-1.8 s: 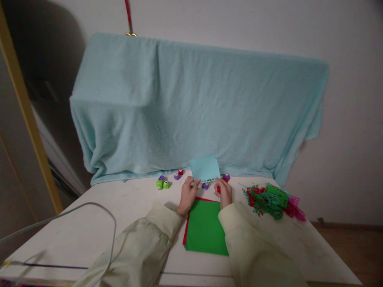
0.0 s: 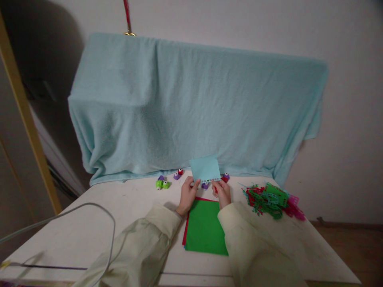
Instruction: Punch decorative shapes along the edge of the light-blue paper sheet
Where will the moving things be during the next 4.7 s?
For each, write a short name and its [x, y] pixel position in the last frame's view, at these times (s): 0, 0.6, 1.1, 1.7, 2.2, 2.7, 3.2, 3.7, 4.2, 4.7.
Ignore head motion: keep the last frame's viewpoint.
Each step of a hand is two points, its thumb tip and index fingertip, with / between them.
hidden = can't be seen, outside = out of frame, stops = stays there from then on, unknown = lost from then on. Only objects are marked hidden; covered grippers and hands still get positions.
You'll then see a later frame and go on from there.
light-blue paper sheet: [205, 169] [205, 168] [203, 168] [202, 171] [200, 173] [196, 178] [196, 177] stops

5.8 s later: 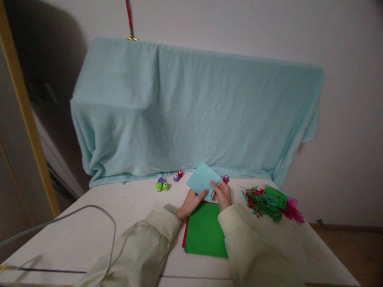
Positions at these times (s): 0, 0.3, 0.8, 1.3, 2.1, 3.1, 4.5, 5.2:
light-blue paper sheet: [204, 179] [200, 178] [200, 178] [199, 177] [204, 173] [192, 171] stops
red craft punch: [226, 181] [226, 181] [226, 181] [226, 181] [226, 181] [224, 185] [218, 180] [219, 187]
right hand: [212, 182]/[212, 178] [211, 182]/[210, 180] [209, 184]/[208, 185] [209, 184]/[209, 184] [213, 182]/[213, 183] [224, 188]/[222, 180] [217, 184]/[219, 179] [215, 187]/[218, 184]

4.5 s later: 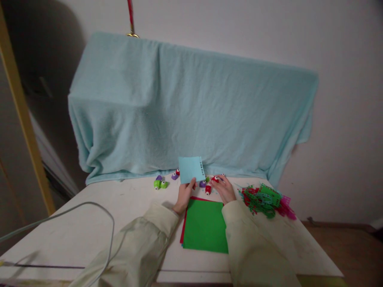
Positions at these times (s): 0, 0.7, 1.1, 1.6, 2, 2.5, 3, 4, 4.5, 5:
red craft punch: [215, 179] [217, 185] [216, 187] [216, 187] [216, 187] [216, 187] hidden hidden hidden hidden
purple craft punch: [223, 176] [223, 176] [223, 176] [223, 176] [222, 181] [219, 172] [203, 178] [209, 179] [208, 179] [205, 181]
right hand: [214, 182]/[216, 177] [213, 186]/[215, 183] [218, 182]/[223, 173] [219, 180]/[222, 173] [220, 179]/[221, 179] [216, 174]/[218, 172] [203, 180]/[203, 174] [212, 177]/[210, 176] [210, 177]/[209, 176] [204, 182]/[203, 180]

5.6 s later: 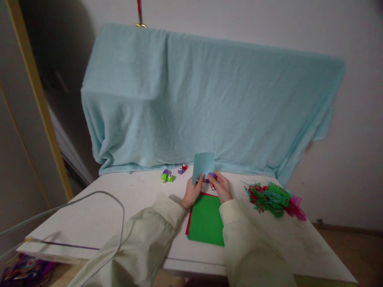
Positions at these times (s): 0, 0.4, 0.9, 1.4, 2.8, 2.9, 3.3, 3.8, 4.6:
purple craft punch: [212, 175] [211, 176] [211, 177] [210, 178] [210, 178] [211, 178] [213, 178] [214, 178] [224, 174]
right hand: [210, 177]/[210, 174] [209, 178]/[209, 175] [210, 177]/[210, 177] [207, 179]/[207, 176] [207, 180]/[208, 176] [207, 179]/[208, 176] [208, 179]/[209, 177] [217, 174]/[215, 172] [231, 171]/[217, 175]

